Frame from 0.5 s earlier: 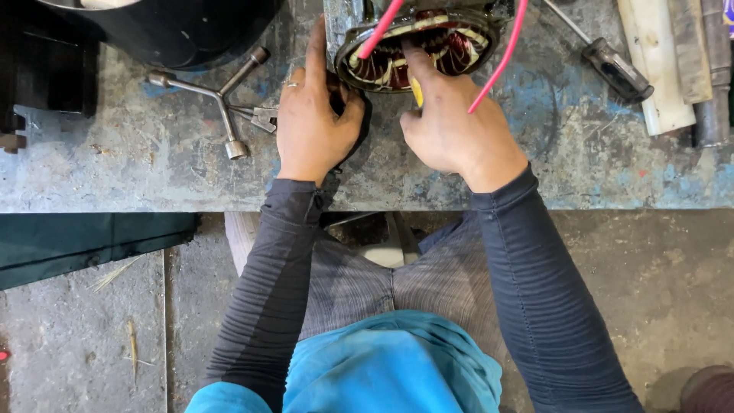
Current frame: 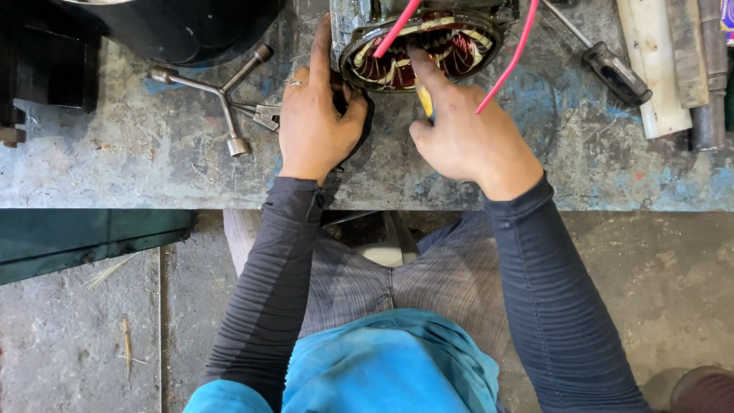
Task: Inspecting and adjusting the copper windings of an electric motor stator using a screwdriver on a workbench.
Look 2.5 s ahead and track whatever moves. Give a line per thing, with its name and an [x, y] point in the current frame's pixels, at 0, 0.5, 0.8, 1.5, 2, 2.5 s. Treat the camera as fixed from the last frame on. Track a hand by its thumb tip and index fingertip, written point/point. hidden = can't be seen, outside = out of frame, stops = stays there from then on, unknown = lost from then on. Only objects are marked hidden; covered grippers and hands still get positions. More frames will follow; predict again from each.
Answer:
yellow-handled screwdriver: [424, 100] [429, 97] [429, 99] [430, 121] [423, 95] [413, 74]
left hand: [352, 96]/[322, 25] [351, 97]/[321, 21] [352, 95]/[322, 21] [350, 95]/[315, 24] [349, 88]/[333, 71] [350, 93]/[312, 30]
right hand: [418, 122]/[413, 49] [423, 126]/[414, 45] [425, 126]/[418, 49] [426, 147]/[418, 69] [415, 101]/[409, 84] [416, 95]/[401, 56]

